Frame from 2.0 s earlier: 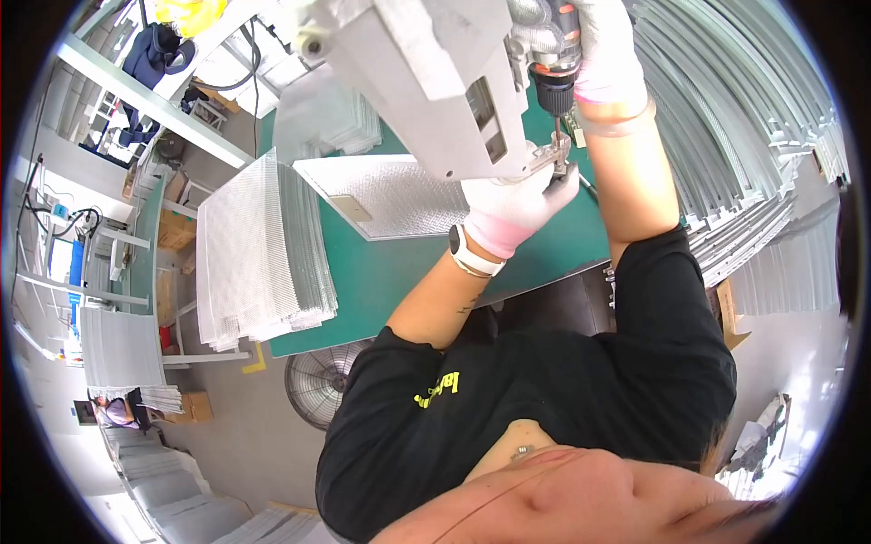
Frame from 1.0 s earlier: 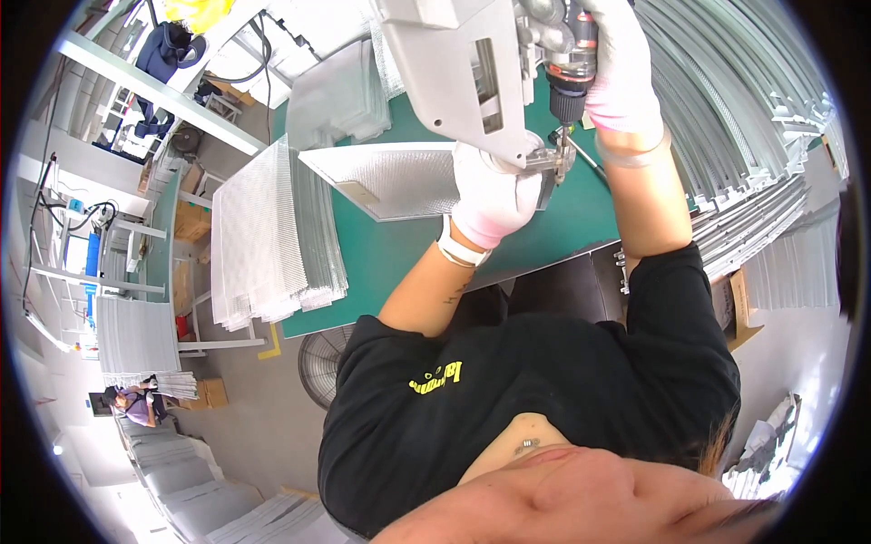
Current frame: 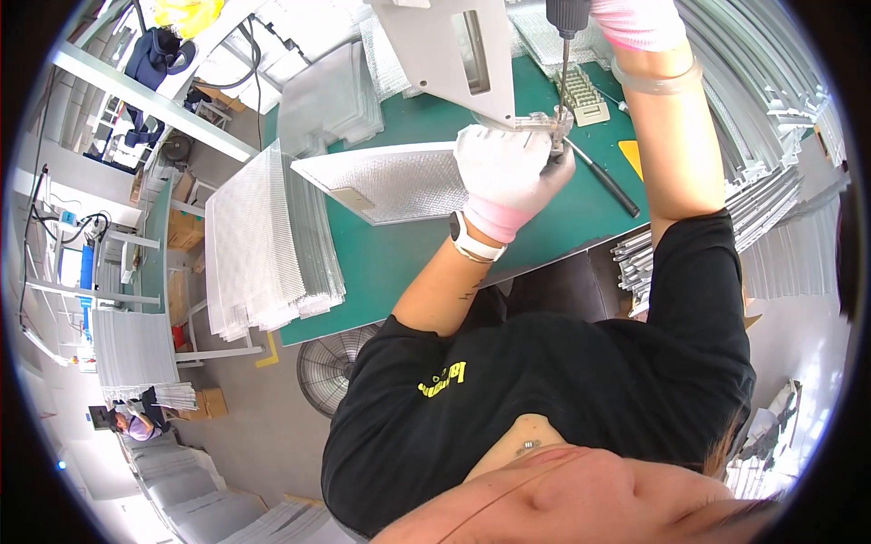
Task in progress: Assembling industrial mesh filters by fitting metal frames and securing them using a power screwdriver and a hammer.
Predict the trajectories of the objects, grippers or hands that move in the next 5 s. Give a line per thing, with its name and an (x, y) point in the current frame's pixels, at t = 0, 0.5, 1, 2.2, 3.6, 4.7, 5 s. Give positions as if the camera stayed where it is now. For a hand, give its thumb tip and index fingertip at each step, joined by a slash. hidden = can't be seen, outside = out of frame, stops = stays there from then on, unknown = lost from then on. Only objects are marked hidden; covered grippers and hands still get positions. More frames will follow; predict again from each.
power screwdriver with gray screw feeder: (474, 41) (439, 84) (417, 156) (489, 70) (489, 161) (563, 17) hidden
metal-framed mesh filter: (406, 182) (410, 200) hidden (500, 265) (570, 281) (492, 256) (492, 256)
black-handled hammer: (596, 170) (596, 170) (596, 170) (596, 170) (596, 170) (596, 170) (587, 155)
left hand: (555, 143)/(549, 140) (558, 146)/(554, 145) (563, 155)/(554, 157) (456, 242)/(429, 210) (537, 289)/(533, 267) (449, 192)/(436, 166) (420, 320)/(404, 301)

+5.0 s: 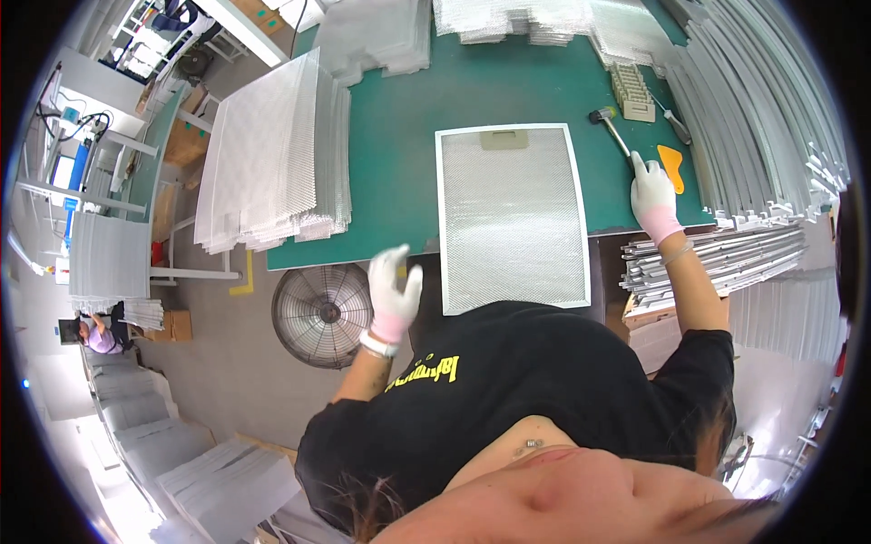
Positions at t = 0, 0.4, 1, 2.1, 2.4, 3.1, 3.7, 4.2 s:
metal-framed mesh filter: (512, 218) (511, 219) (506, 192) hidden hidden hidden hidden hidden
black-handled hammer: (622, 147) (476, 147) (591, 129) stops
notched metal mesh sheet: (259, 150) (259, 150) (259, 150) (259, 150) (244, 161) (468, 172) (461, 164) (461, 164)
left hand: (423, 268)/(409, 245) (445, 299)/(456, 289) (415, 285)/(417, 263) (302, 198)/(283, 164) (285, 203)/(271, 166) (519, 240)/(514, 211) (447, 188)/(423, 154) unknown
right hand: (631, 178)/(634, 149) (496, 162)/(478, 134) (617, 150)/(611, 124) unknown

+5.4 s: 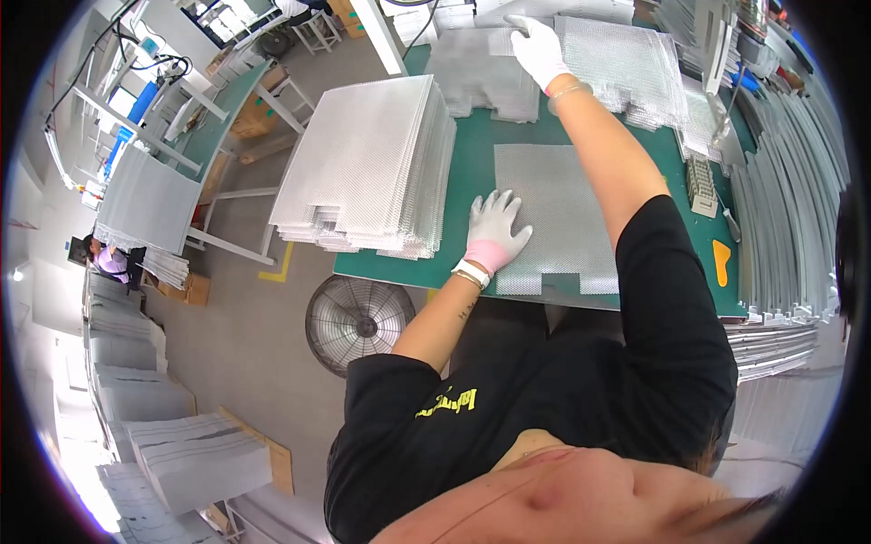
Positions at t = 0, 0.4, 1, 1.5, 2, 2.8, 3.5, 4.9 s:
notched metal mesh sheet: (479, 48) (514, 130) (559, 213) (552, 214) (551, 217) (560, 219) (560, 219) hidden
corrugated notched metal mesh sheet: (621, 65) (621, 65) (621, 65) (621, 65) (621, 65) (616, 68) (615, 62) (569, 199)
left hand: (528, 228)/(516, 198) (471, 210)/(469, 180) (510, 278)/(491, 254) (508, 276)/(489, 252) (508, 277)/(487, 245) (519, 263)/(509, 242) (515, 266)/(503, 244) (518, 253)/(485, 212)
right hand: (516, 37)/(505, 24) (596, 146)/(586, 123) (613, 270)/(616, 244) (601, 267)/(608, 242) (600, 267)/(606, 244) (643, 86)/(657, 85) (642, 86)/(652, 76) (622, 248)/(636, 210)

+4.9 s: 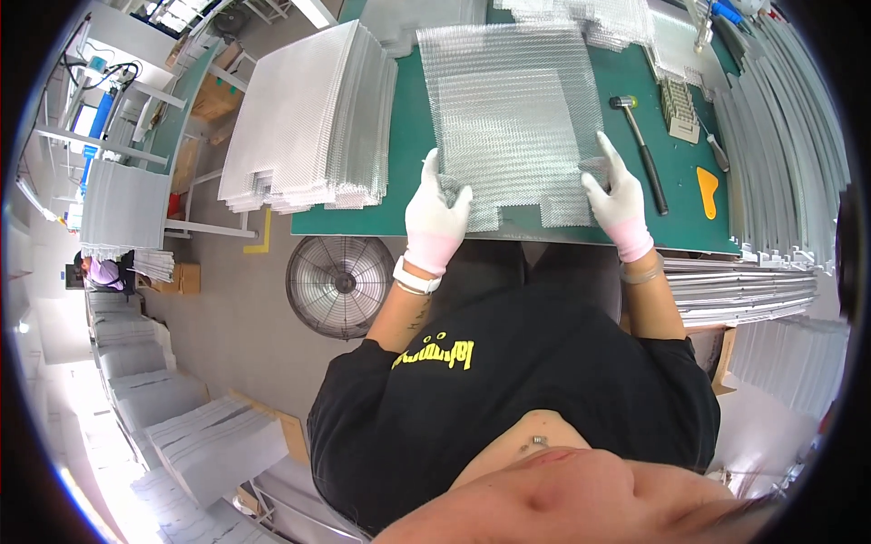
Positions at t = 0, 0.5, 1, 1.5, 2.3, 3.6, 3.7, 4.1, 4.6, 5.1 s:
corrugated notched metal mesh sheet: (514, 125) (509, 148) (508, 148) (504, 148) (504, 148) (504, 148) (504, 148) (504, 148) hidden hidden
notched metal mesh sheet: (415, 16) (415, 16) (415, 16) outside (404, 3) outside outside (499, 118) (510, 138) (508, 147)
left hand: (469, 190)/(429, 151) (469, 195)/(437, 160) (468, 198)/(439, 161) (475, 201)/(464, 165) unknown
right hand: (589, 177)/(601, 135) (572, 184)/(580, 150) (574, 179)/(579, 157) (437, 20)/(447, 14) (432, 3)/outside outside outside (620, 174)/(600, 138) (579, 192)/(581, 168) (571, 195)/(573, 171)

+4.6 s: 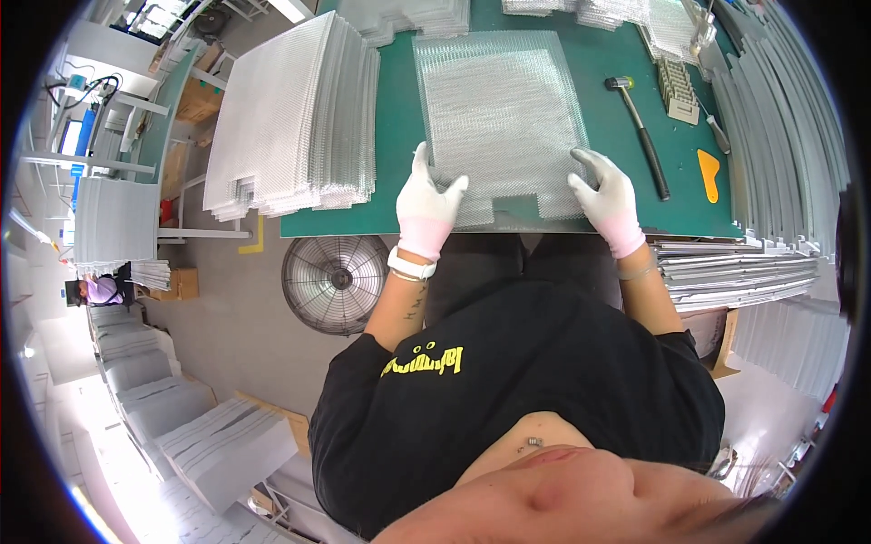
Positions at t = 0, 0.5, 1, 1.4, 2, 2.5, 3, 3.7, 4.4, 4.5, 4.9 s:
notched metal mesh sheet: (678, 30) (678, 30) (678, 30) (694, 31) (677, 19) outside (497, 104) (496, 127) (503, 135) stops
left hand: (465, 182)/(418, 148) (466, 184)/(426, 148) (462, 186)/(420, 148) (461, 185)/(448, 147) (456, 187)/(441, 151) (458, 188)/(441, 149) (501, 197)/(483, 154) (475, 181)/(438, 140) (553, 276)/(556, 262) (560, 278)/(566, 262) (560, 278)/(565, 262)
right hand: (575, 178)/(576, 153) (567, 180)/(568, 155) (579, 162)/(581, 137) (661, 36)/(674, 49) (647, 41)/(665, 44) outside (529, 227)/(555, 173) (561, 167)/(577, 123) (560, 167)/(572, 134) stops

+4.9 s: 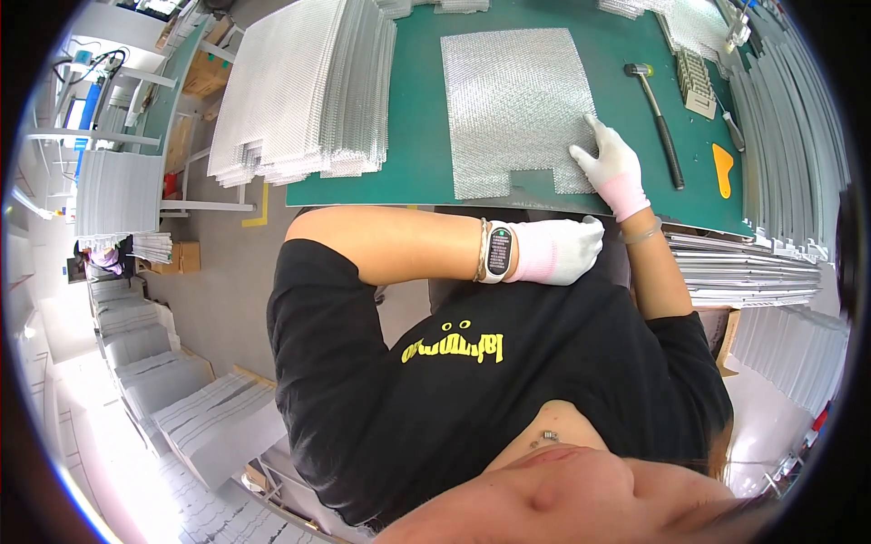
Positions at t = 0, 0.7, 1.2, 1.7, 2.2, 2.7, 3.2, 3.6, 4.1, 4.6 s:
notched metal mesh sheet: (520, 113) (519, 110) (525, 134) (525, 136) (525, 135) (524, 135) (522, 138) (521, 136) (526, 138) (543, 167)
gray plastic latch: hidden hidden (695, 104) (594, 218) (520, 239) (541, 236) (536, 227) (534, 228) (550, 222) (586, 243)
left hand: (573, 259)/(578, 243) (506, 144)/(490, 103) (497, 177)/(478, 133) (450, 241)/(457, 241) (474, 217)/(480, 211) (505, 220)/(520, 224) (524, 229)/(530, 230) (518, 226)/(533, 228) (554, 187)/(573, 145) (582, 222)/(593, 185)
right hand: (576, 149)/(588, 117) (578, 148)/(589, 122) (682, 99)/(702, 89) (608, 232)/(604, 199) (521, 258)/(525, 225) (553, 226)/(541, 232) (551, 220)/(545, 227) (565, 215)/(557, 222) (558, 225)/(541, 230) (595, 228)/(588, 222)

